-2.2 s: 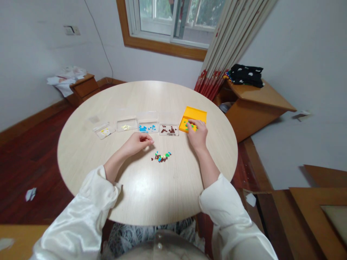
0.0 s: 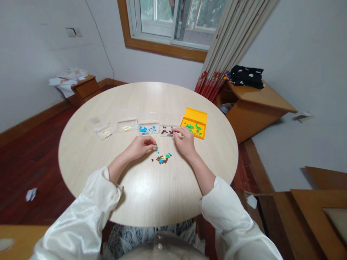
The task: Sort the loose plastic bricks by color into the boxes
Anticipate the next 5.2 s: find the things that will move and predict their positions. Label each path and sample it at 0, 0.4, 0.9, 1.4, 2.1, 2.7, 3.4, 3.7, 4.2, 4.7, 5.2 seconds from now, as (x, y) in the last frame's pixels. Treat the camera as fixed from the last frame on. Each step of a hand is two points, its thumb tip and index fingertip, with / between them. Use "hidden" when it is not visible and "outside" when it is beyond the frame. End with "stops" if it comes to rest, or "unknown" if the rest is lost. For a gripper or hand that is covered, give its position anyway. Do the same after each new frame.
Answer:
small green brick: (156, 146) (156, 142) (157, 143) (196, 125) hidden hidden hidden hidden hidden hidden hidden
small blue brick: (158, 152) (158, 152) (158, 152) (159, 153) (151, 140) (141, 128) hidden hidden hidden hidden hidden
small cream brick: hidden hidden hidden hidden hidden (156, 152) (161, 142) (161, 139) (161, 141) (127, 123) (125, 125)
left hand: (156, 147)/(156, 148) (156, 143)/(153, 141) (159, 145)/(155, 143) (156, 151)/(161, 153) (150, 140)/(151, 142) (140, 128)/(142, 128) (151, 132)/(152, 134) (161, 140)/(162, 139) (160, 141)/(161, 143) (126, 123)/(127, 124) (124, 126)/(126, 126)
right hand: (174, 132)/(170, 132) (157, 143)/(154, 142) (158, 142)/(158, 145) (196, 125)/(194, 125) (195, 127)/(193, 126) (157, 153)/(153, 155) (162, 143)/(159, 145) (163, 141)/(162, 141) (164, 141)/(163, 143) (169, 156)/(169, 155) (169, 158)/(167, 157)

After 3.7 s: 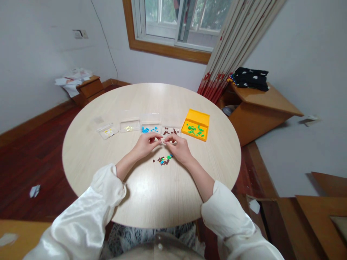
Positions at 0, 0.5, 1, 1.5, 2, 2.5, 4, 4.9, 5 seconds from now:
small cream brick: (163, 140) (163, 142) (129, 123) (128, 125) hidden hidden hidden hidden hidden
flat green brick: (169, 157) (169, 157) (169, 157) (169, 157) (169, 150) (190, 128) hidden hidden hidden
small green brick: hidden hidden hidden hidden hidden hidden (167, 155) (164, 140) (165, 142)
left hand: (163, 141)/(163, 140) (161, 142)/(163, 144) (129, 123)/(130, 124) (126, 126)/(128, 126) (132, 123)/(130, 127) (171, 156)/(169, 155) (164, 156)/(166, 160) (161, 141)/(162, 142) (162, 142)/(163, 143)
right hand: (165, 142)/(164, 142) (165, 142)/(164, 144) (171, 157)/(170, 156) (170, 159)/(168, 158) (170, 150)/(169, 151) (190, 129)/(188, 129) (190, 130)/(187, 130) (165, 142)/(162, 140) (165, 142)/(162, 140)

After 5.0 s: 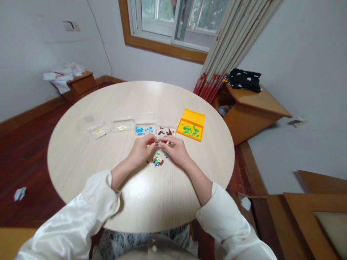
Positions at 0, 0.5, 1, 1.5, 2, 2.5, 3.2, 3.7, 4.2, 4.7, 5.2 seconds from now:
small green brick: (159, 142) (173, 133) (198, 127) hidden hidden hidden hidden hidden hidden hidden hidden
small green brick: (158, 154) (158, 154) (160, 153) (158, 143) (156, 141) (159, 141) (198, 126) hidden hidden hidden hidden
tiny pale brick: hidden hidden hidden hidden hidden hidden (155, 149) (153, 144) (116, 121) (91, 124) (91, 121)
left hand: (156, 143)/(157, 144) (153, 138)/(153, 140) (160, 154)/(160, 155) (157, 144)/(158, 147) (154, 141)/(153, 142) (154, 141)/(153, 142) (154, 149)/(155, 151) (152, 144)/(153, 147) (116, 123)/(118, 124) (90, 127)/(92, 126) (92, 124)/(93, 120)
right hand: (160, 143)/(156, 141) (174, 134)/(172, 134) (198, 127)/(196, 126) (193, 127)/(191, 126) (158, 143)/(154, 141) (161, 141)/(159, 141) (198, 126)/(196, 125) (196, 127)/(195, 125) (192, 128)/(191, 127) (156, 152)/(154, 154) (154, 159)/(154, 161)

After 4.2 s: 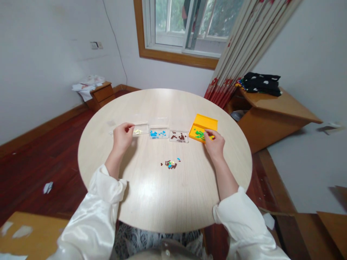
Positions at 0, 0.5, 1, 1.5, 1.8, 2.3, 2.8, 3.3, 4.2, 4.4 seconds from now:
tiny pale brick: (134, 126) (113, 128) (113, 125) hidden hidden hidden hidden hidden hidden hidden
small brown brick: hidden hidden hidden (168, 161) (169, 161) (169, 158) (178, 139) (188, 134) hidden hidden
left hand: (134, 127)/(136, 128) (112, 130)/(114, 130) (114, 128)/(114, 124) (145, 131)/(146, 130) (160, 140)/(160, 141) (158, 139)/(160, 140) (162, 144)/(160, 149) (163, 146)/(159, 151) (167, 166)/(167, 163) (167, 163)/(167, 162)
right hand: (205, 133)/(203, 131) (169, 156)/(168, 157) (168, 162)/(167, 163) (171, 161)/(169, 162) (171, 161)/(170, 161) (172, 160)/(169, 161) (180, 142)/(175, 141) (188, 136)/(185, 134) (185, 136)/(183, 134) (184, 137)/(182, 135)

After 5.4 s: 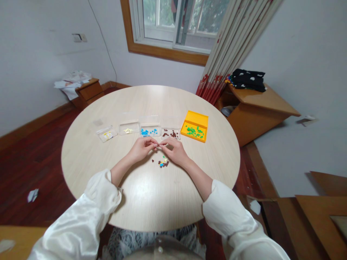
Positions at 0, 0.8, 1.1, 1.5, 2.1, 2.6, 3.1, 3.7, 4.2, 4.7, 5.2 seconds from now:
narrow brown brick: (158, 145) (178, 133) (178, 131) hidden hidden hidden hidden hidden hidden hidden hidden
brown corner brick: (153, 161) (153, 161) (153, 161) (153, 161) (156, 143) (158, 144) (158, 144) (158, 145) (159, 146) (155, 144) (154, 143)
left hand: (159, 145)/(157, 146) (152, 141)/(145, 148) (155, 154)/(153, 154) (153, 162)/(154, 161) (156, 143)/(154, 141) (159, 146)/(155, 145) (160, 146)/(154, 145) (160, 145)/(155, 143) (160, 148)/(158, 145) (158, 143)/(155, 141) (157, 142)/(154, 140)
right hand: (159, 145)/(158, 147) (178, 133)/(176, 133) (178, 133)/(176, 132) (177, 133)/(174, 133) (172, 136)/(168, 136) (157, 146)/(156, 145) (159, 146)/(157, 146) (158, 146)/(158, 147) (158, 147)/(159, 149) (163, 150)/(163, 151) (168, 165)/(165, 164)

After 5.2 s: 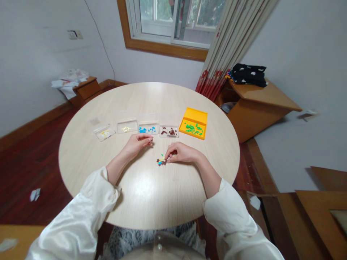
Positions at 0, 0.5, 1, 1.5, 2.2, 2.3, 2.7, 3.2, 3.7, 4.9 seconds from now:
small brown brick: (165, 160) (164, 158) (162, 141) (160, 140) (158, 140) (158, 140) (158, 141) (157, 142) (150, 137) (149, 138)
short brown brick: hidden hidden (158, 160) (158, 160) (158, 160) (158, 160) (158, 160) (158, 160) (158, 160) (161, 148)
right hand: (166, 163)/(163, 162) (164, 160)/(163, 160) (162, 141)/(162, 143) (160, 140)/(160, 142) (159, 140)/(158, 142) (159, 140)/(158, 142) (159, 140)/(159, 144) (158, 142)/(159, 146) (156, 153)/(156, 154) (161, 148)/(160, 151)

